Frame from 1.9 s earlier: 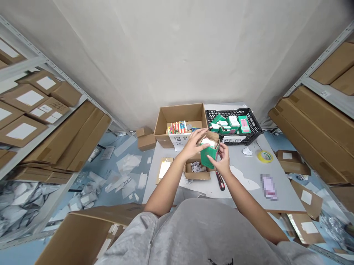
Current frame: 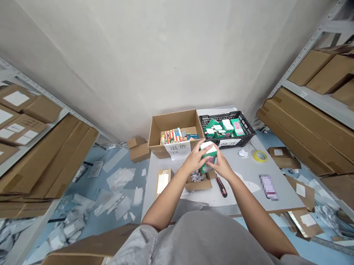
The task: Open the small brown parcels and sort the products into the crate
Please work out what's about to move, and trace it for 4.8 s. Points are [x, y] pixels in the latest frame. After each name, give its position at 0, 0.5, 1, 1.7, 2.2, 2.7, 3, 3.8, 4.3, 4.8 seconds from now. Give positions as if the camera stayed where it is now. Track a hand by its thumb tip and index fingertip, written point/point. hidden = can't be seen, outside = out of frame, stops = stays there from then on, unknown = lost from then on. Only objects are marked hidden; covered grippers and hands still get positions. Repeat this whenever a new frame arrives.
green and white product box: [208, 156] [218, 119] [211, 121] stops
small open cardboard box with paper filling: [198, 180] [198, 180] [198, 180] [198, 180] [196, 177] [205, 174] [285, 160] hidden hidden hidden
small brown parcel with white label: [164, 182] [164, 182] [164, 182] [164, 182] [164, 182] [164, 182] [164, 182] [165, 182] [191, 174] [193, 177]
left hand: [210, 157]/[214, 146] [217, 123]/[219, 109] [211, 123]/[210, 115] [204, 130]/[202, 123] [187, 183]/[184, 177] [195, 176]/[194, 173] [257, 160]/[253, 148] [170, 195]/[154, 187] [182, 187]/[180, 169] [190, 178]/[176, 174]
right hand: [207, 162]/[213, 143] [220, 123]/[222, 111] [214, 123]/[212, 117] [217, 136]/[215, 132] [205, 180]/[208, 174] [214, 185]/[220, 177] [268, 176]/[300, 179] [185, 180]/[183, 175] [211, 177]/[209, 172] [219, 187]/[221, 181]

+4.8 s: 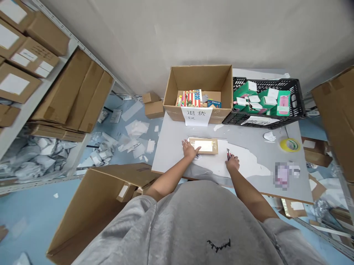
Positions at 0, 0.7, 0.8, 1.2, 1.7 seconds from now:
red and black utility knife: [229, 156] [203, 147] stops
left hand: [201, 147]/[187, 140] [196, 147]/[192, 143] [195, 147]/[191, 145] stops
right hand: [227, 162]/[230, 157] [201, 148]/[198, 144] stops

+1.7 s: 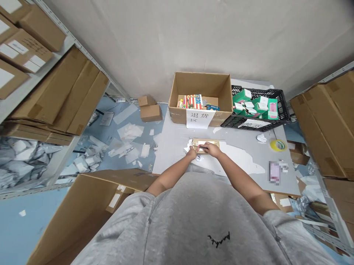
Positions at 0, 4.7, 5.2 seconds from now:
red and black utility knife: [204, 147] [223, 147] [237, 148]
right hand: [204, 150]/[199, 145] [225, 150]/[219, 147] [235, 150]/[233, 149]

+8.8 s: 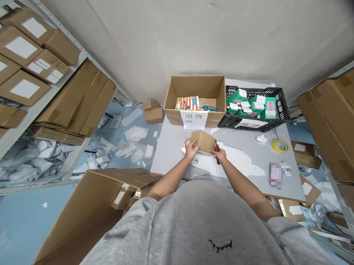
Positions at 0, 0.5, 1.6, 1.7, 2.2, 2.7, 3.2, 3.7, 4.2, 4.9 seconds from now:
red and black utility knife: [217, 151] [219, 144] [221, 151] [221, 151] [221, 154] [219, 147] [200, 144] [199, 143] [210, 145] [224, 147]
left hand: [199, 146]/[195, 140] [207, 145]/[200, 139] [200, 146]/[197, 142] [201, 146]/[199, 141] [200, 154]/[197, 135] [194, 145]/[191, 142] [194, 146]/[190, 146] stops
right hand: [211, 150]/[214, 150] [212, 141]/[215, 142] [216, 149]/[218, 151] [215, 148]/[217, 150] [220, 145]/[219, 148] [215, 147]/[217, 148] [199, 145]/[196, 142] [200, 145]/[196, 143] [212, 146]/[207, 142] [226, 150]/[223, 145]

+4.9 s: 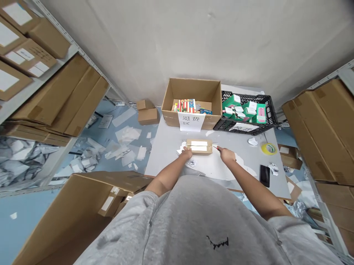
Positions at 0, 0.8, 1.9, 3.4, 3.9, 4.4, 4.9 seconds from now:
red and black utility knife: [219, 149] [212, 154] [215, 148] [217, 160] [218, 161] [213, 153] [215, 152]
left hand: [190, 148]/[185, 149] [207, 145]/[206, 139] [207, 147]/[207, 140] [210, 155]/[207, 149] [209, 154]/[209, 142] [203, 140]/[192, 133] [192, 143]/[186, 145]
right hand: [221, 152]/[218, 147] [212, 147]/[210, 151] [211, 145]/[213, 147] [215, 154]/[213, 150] [216, 156]/[216, 151] [207, 154]/[211, 152] [209, 150]/[213, 150]

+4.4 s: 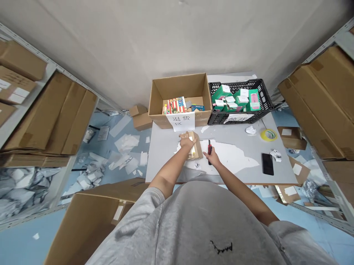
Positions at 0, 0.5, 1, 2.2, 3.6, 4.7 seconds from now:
small brown parcel with white label: [191, 146] [195, 153] [193, 152] [202, 150] [196, 150] [197, 151]
red and black utility knife: [210, 151] [211, 149] [211, 147] [265, 166] [209, 155] [208, 154]
left hand: [197, 139]/[186, 133] [187, 144]/[182, 146] [199, 152]/[197, 144] [208, 149]/[202, 142] [207, 147]/[204, 140] [207, 146]/[204, 141]
right hand: [204, 153]/[208, 150] [205, 148]/[210, 147] [203, 150]/[210, 148] [263, 166]/[263, 166] [210, 149]/[207, 153] [209, 148]/[206, 153]

